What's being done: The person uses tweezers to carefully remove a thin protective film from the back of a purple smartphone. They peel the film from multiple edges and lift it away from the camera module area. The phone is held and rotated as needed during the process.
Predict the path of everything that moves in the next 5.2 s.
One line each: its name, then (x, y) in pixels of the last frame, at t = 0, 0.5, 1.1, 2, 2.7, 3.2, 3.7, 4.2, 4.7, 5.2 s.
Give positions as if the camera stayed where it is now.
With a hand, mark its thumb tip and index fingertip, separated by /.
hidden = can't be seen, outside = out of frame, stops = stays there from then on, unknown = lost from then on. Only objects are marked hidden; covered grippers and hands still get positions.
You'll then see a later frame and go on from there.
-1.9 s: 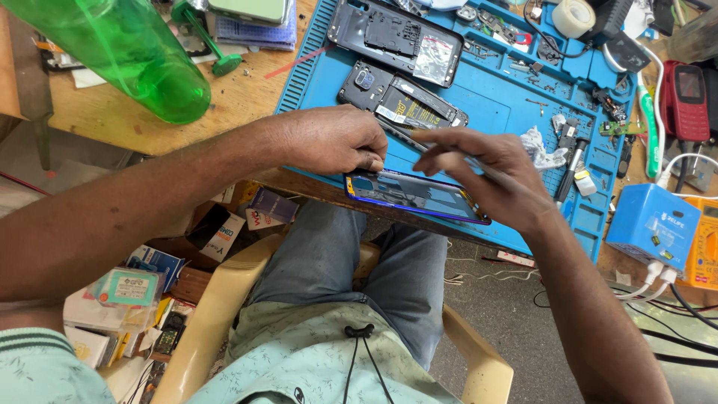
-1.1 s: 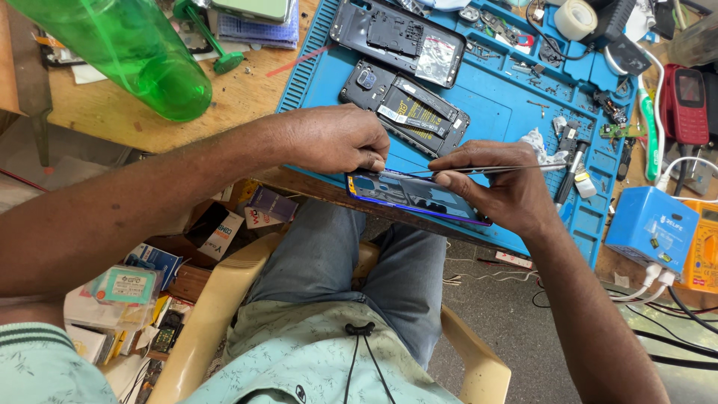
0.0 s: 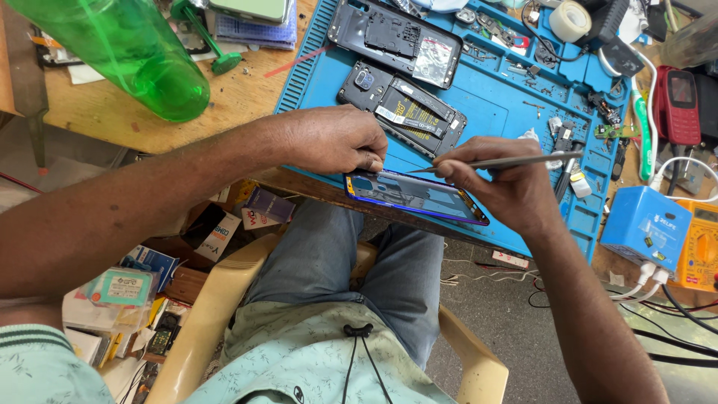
metal tweezers: (494, 164) (484, 158) (502, 152) (419, 156) (449, 127) (438, 128) (407, 157) (405, 148) (397, 164) (396, 160)
right hand: (440, 167)/(441, 161) (431, 165)/(431, 158) (450, 153)/(447, 156) (417, 167)/(422, 160) (426, 162)/(420, 150) (415, 163)/(410, 155) (402, 174)/(398, 164) (398, 174)/(396, 166) (402, 176)/(405, 169) (400, 179)/(400, 171)

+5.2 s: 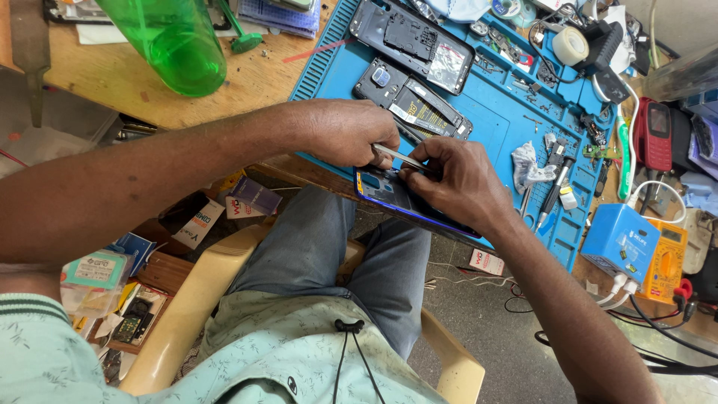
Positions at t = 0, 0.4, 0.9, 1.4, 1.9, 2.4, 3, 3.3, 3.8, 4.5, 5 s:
purple smartphone back cover: (417, 203) (418, 203) (415, 203) (410, 197) (407, 205) (398, 207) (401, 209) (403, 209) (399, 212) stops
metal tweezers: (406, 159) (405, 160) (403, 158) (417, 164) (411, 169) (489, 189) (487, 168) (488, 176) (475, 163) stops
left hand: (390, 169)/(380, 167) (390, 170)/(377, 167) (385, 169)/(373, 166) (381, 166)/(374, 166) (390, 176)/(375, 169) (382, 179)/(362, 173) (384, 179)/(362, 177) (385, 182)/(360, 178) (385, 181)/(357, 178) (378, 177)/(354, 177) (374, 173)/(347, 174)
right hand: (410, 178)/(409, 171) (409, 175)/(407, 170) (406, 174)/(404, 165) (416, 177)/(416, 172) (412, 185)/(412, 181) (484, 139)/(464, 159) (449, 173)/(452, 166) (441, 179)/(448, 171) (431, 170)/(438, 169) (431, 172)/(438, 169) (428, 173)/(432, 169)

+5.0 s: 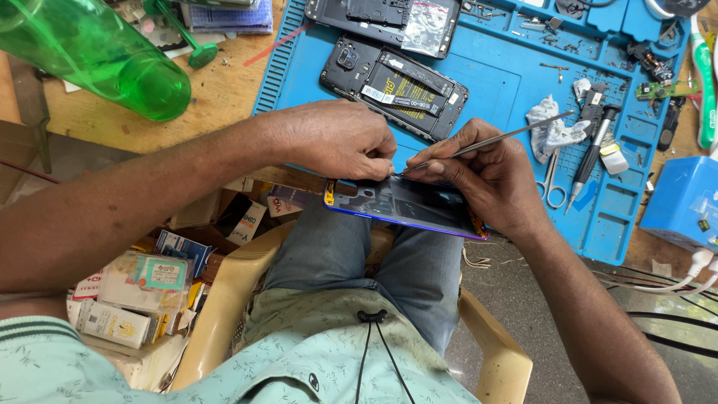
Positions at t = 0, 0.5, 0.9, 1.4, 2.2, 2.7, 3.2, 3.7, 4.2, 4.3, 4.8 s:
metal tweezers: (486, 143) (483, 134) (485, 133) (484, 136) (477, 169) (482, 174) (481, 199) (479, 203) (475, 214) (475, 215) (481, 205)
right hand: (436, 160)/(441, 155) (436, 154)/(444, 149) (439, 153)/(441, 148) (437, 154)/(439, 150) (426, 182)/(429, 172) (428, 187)/(420, 173) (424, 195)/(416, 181) (424, 199)/(413, 182) (422, 202)/(411, 189) (425, 204)/(413, 190) (429, 200)/(417, 188)

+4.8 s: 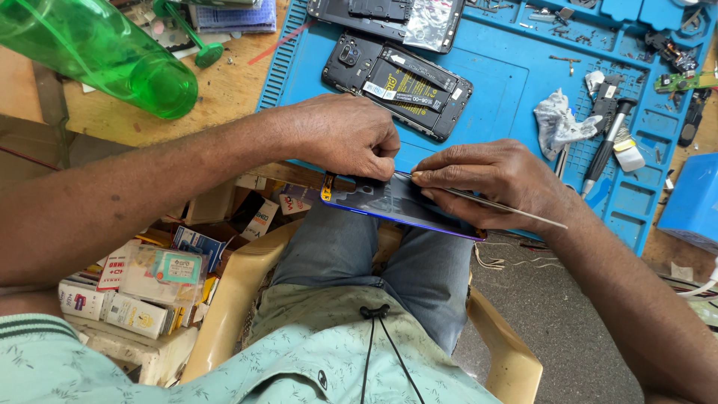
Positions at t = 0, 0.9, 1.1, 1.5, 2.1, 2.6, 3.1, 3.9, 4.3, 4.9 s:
purple smartphone back cover: (403, 203) (402, 204) (403, 204) (400, 203) (402, 203) (404, 199) (404, 200) (402, 199) (411, 184) (408, 211)
metal tweezers: (485, 202) (486, 199) (486, 198) (485, 201) (487, 200) (495, 189) (484, 199) (477, 189) (524, 193) (506, 247)
left hand: (379, 167)/(355, 170) (380, 168)/(358, 170) (380, 168)/(358, 170) (378, 167)/(353, 171) (379, 166)/(355, 170) (378, 165)/(359, 169) (380, 164)/(360, 169) (386, 165)/(366, 162) (334, 49)/(387, 108) (379, 222)/(408, 186)
right hand: (430, 196)/(417, 184) (436, 196)/(417, 181) (441, 197)/(419, 182) (441, 198)/(420, 183) (435, 195)/(417, 182) (429, 186)/(417, 173) (429, 194)/(415, 178) (439, 176)/(434, 169) (466, 184)/(473, 170) (454, 221)/(461, 207)

